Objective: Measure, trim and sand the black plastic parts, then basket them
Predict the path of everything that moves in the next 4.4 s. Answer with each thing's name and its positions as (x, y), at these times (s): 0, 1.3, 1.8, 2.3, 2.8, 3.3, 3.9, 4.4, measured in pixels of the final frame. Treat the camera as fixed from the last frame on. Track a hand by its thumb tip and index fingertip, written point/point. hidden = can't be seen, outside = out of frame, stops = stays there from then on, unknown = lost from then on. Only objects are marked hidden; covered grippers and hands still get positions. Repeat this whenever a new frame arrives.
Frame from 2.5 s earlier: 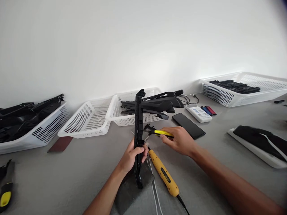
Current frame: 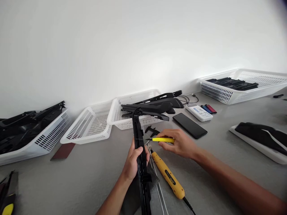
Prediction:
long black plastic part: (142, 164) (138, 164) (137, 163) (135, 163) (134, 161) (135, 161) (134, 161) (129, 159)
yellow utility knife: (162, 140) (166, 134) (167, 128) (168, 128) (165, 133) (164, 135) (164, 128) (160, 140)
left hand: (143, 146)/(147, 143) (136, 143)/(143, 150) (136, 143)/(143, 152) (134, 143)/(140, 160) (134, 142)/(139, 155) (134, 140)/(140, 154) (134, 141)/(142, 145) (130, 138)/(134, 146)
right hand: (159, 144)/(156, 143) (163, 135)/(162, 136) (163, 130)/(161, 124) (163, 130)/(164, 127) (161, 135)/(161, 132) (159, 138)/(159, 137) (160, 130)/(159, 128) (155, 143)/(151, 140)

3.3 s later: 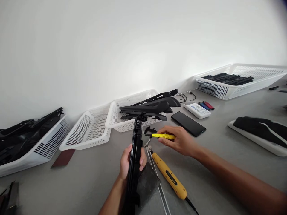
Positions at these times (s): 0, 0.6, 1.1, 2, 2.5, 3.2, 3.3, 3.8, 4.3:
long black plastic part: (135, 164) (134, 164) (129, 162) (130, 163) (131, 162) (108, 155) (58, 128) (144, 110) (140, 115)
yellow utility knife: (162, 136) (162, 129) (158, 141) (159, 144) (157, 140) (157, 144) stops
left hand: (133, 143)/(139, 157) (133, 144)/(140, 147) (129, 141)/(133, 149) (123, 138)/(136, 132) (126, 139)/(137, 134) (81, 142)/(102, 128) (31, 144)/(76, 119) (140, 111)/(139, 105) (138, 145)/(142, 136)
right hand: (158, 139)/(158, 138) (158, 131)/(157, 129) (154, 145)/(150, 142) (167, 146)/(160, 144) (166, 147)/(150, 139) (161, 135)/(159, 136) stops

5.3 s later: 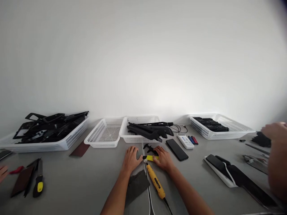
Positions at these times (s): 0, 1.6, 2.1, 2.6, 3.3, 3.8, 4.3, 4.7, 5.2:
long black plastic part: (144, 133) (147, 137) (150, 151) (156, 177) (145, 176) (144, 183) (144, 189) (143, 195) (143, 205)
black caliper: (152, 150) (152, 150) (152, 150) (152, 150) (152, 150) (152, 150) (160, 153) (166, 163) (157, 180)
right hand: (154, 156)/(153, 151) (150, 140)/(150, 137) unknown

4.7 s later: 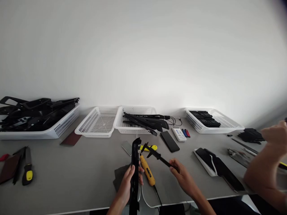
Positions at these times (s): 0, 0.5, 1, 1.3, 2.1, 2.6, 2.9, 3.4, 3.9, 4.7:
long black plastic part: (135, 181) (134, 190) (132, 188) (133, 187) (133, 189) (133, 189) (132, 190) (134, 190) (135, 195) (139, 199)
black caliper: (158, 156) (149, 173) (151, 164) (147, 149) (147, 149) (147, 149) (147, 150) (149, 165) (149, 169) (150, 168)
left hand: (134, 164)/(140, 163) (134, 165)/(139, 164) (128, 164)/(139, 170) (131, 164)/(141, 173) (132, 164)/(140, 170) (132, 164)/(140, 167) (132, 164)/(140, 166) (123, 160)/(138, 160) (133, 159)/(141, 154) (135, 160)/(143, 155)
right hand: (169, 165)/(169, 166) (153, 176)/(151, 171) (154, 165)/(155, 164) (150, 151)/(149, 150) (149, 150)/(148, 149) (148, 151)/(148, 150) (148, 152)/(148, 151) (150, 162)/(152, 162) (151, 169)/(153, 168) (152, 167)/(152, 163)

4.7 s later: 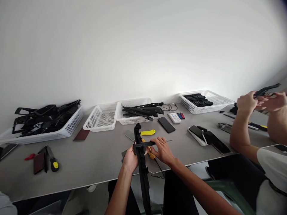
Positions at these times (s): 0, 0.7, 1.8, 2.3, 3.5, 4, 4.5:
long black plastic part: (143, 169) (142, 170) (139, 157) (139, 156) (123, 167) (128, 157) (132, 148)
black caliper: (147, 144) (146, 144) (149, 155) (149, 156) (160, 143) stops
left hand: (136, 143)/(143, 138) (136, 143)/(143, 137) (133, 132)/(136, 130) (133, 132)/(136, 130) (119, 153)/(123, 152) unknown
right hand: (151, 146)/(150, 142) (150, 147)/(148, 141) (156, 157)/(152, 149) (154, 159)/(151, 151) (162, 145)/(162, 143) (151, 142)/(148, 136) (151, 130)/(147, 131)

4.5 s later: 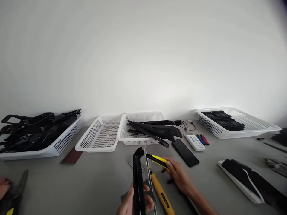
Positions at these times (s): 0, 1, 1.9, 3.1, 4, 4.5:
long black plastic part: (139, 191) (137, 170) (138, 176) stops
yellow utility knife: (161, 161) (159, 154) (165, 151) (166, 150) (161, 153) (161, 153)
left hand: (134, 187)/(141, 183) (137, 157)/(138, 148) (139, 160)/(143, 154) stops
right hand: (166, 161)/(159, 159) (159, 158)/(161, 164) (164, 153)/(163, 154) (165, 152)/(164, 152) (162, 156)/(160, 152) (161, 156)/(159, 153)

